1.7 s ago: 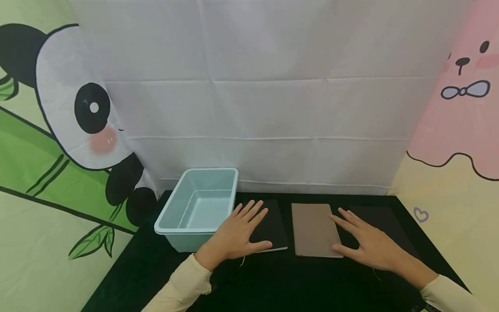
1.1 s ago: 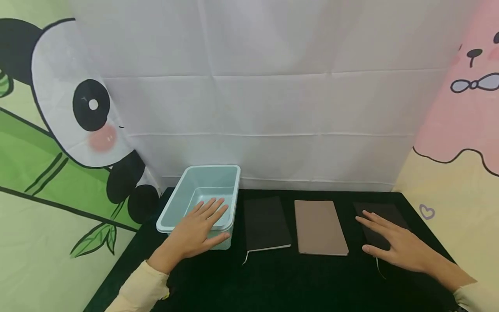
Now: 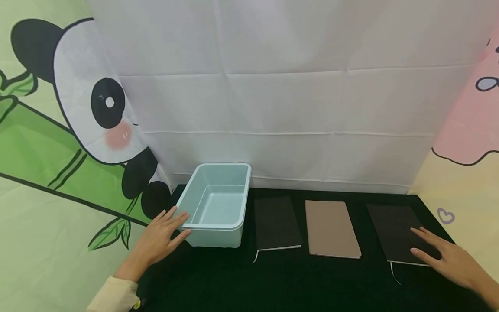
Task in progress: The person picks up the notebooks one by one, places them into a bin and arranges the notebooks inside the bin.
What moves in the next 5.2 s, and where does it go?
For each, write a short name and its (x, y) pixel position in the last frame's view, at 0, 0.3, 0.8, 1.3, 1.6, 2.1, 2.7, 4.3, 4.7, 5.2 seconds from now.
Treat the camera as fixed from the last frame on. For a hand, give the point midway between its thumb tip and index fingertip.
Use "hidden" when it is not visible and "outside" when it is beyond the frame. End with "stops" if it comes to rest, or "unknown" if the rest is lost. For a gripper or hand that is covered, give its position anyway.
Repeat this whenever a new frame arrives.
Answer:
black notebook with ribbon: (398, 232) (398, 232) (398, 232) (398, 232) (398, 232) (398, 232) (397, 232) (378, 201) (344, 188) (312, 179)
right hand: (403, 238) (409, 238) (413, 240) (415, 246) (414, 249) (412, 248) (411, 250) (393, 208) (362, 197) (328, 185)

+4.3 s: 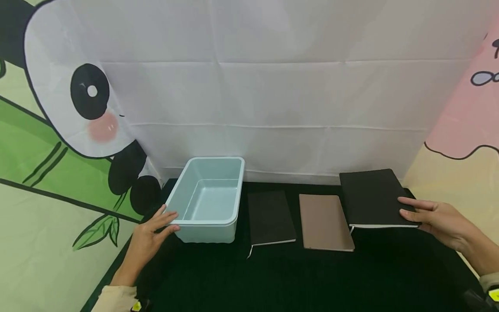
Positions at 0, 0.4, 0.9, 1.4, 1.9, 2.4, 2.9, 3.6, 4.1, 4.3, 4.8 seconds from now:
black notebook with ribbon: (375, 198) (345, 185) (312, 175) (287, 155) (257, 149) (232, 162) (216, 174) (207, 185) (205, 191) (205, 194) (209, 193)
right hand: (387, 203) (358, 193) (325, 180) (298, 159) (267, 153) (240, 163) (219, 175) (206, 182) (202, 188) (201, 190) (201, 198)

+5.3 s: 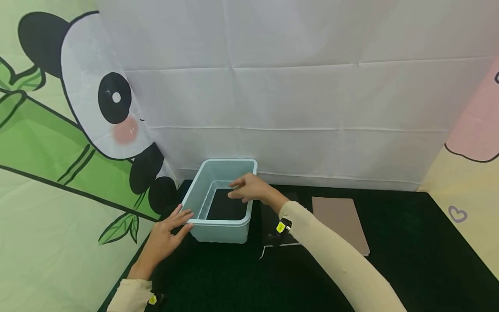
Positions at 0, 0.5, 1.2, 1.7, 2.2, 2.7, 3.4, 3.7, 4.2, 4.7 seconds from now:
right hand: (222, 190) (255, 190) (316, 215) (338, 229) (345, 236) (344, 236) (343, 236) (343, 235) (341, 234) (344, 229)

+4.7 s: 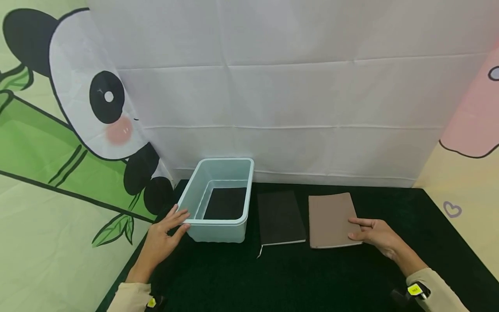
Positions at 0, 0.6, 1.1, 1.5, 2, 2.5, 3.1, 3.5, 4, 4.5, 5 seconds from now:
tan notebook: (334, 221) (337, 212) (323, 194) (301, 180) (275, 171) (249, 166) (230, 169) (222, 178) (214, 187) (215, 197) (220, 195)
right hand: (341, 227) (345, 215) (334, 197) (312, 182) (287, 171) (260, 164) (238, 167) (226, 175) (216, 182) (214, 187) (216, 191)

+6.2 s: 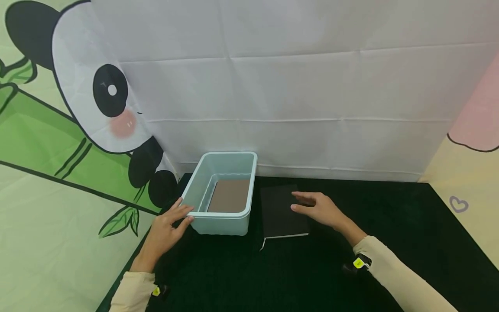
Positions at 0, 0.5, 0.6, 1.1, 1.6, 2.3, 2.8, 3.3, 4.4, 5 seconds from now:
right hand: (285, 199) (290, 214) (290, 216) (291, 221) (289, 223) (290, 224) (290, 225) (289, 224) (292, 218) (300, 213)

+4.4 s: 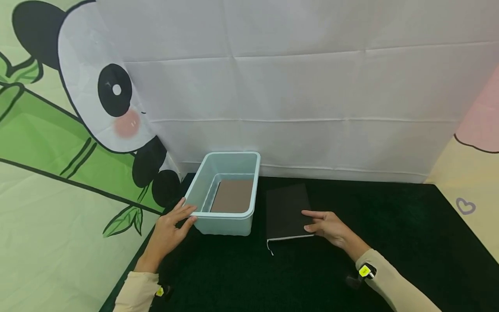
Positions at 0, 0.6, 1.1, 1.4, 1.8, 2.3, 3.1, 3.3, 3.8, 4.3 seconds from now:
black notebook with ribbon: (288, 211) (294, 206) (299, 197) (296, 189) (280, 178) (265, 167) (244, 170) (240, 170) (233, 176) (226, 181)
right hand: (296, 219) (303, 213) (309, 206) (307, 198) (293, 187) (275, 174) (251, 174) (245, 174) (235, 175) (226, 180)

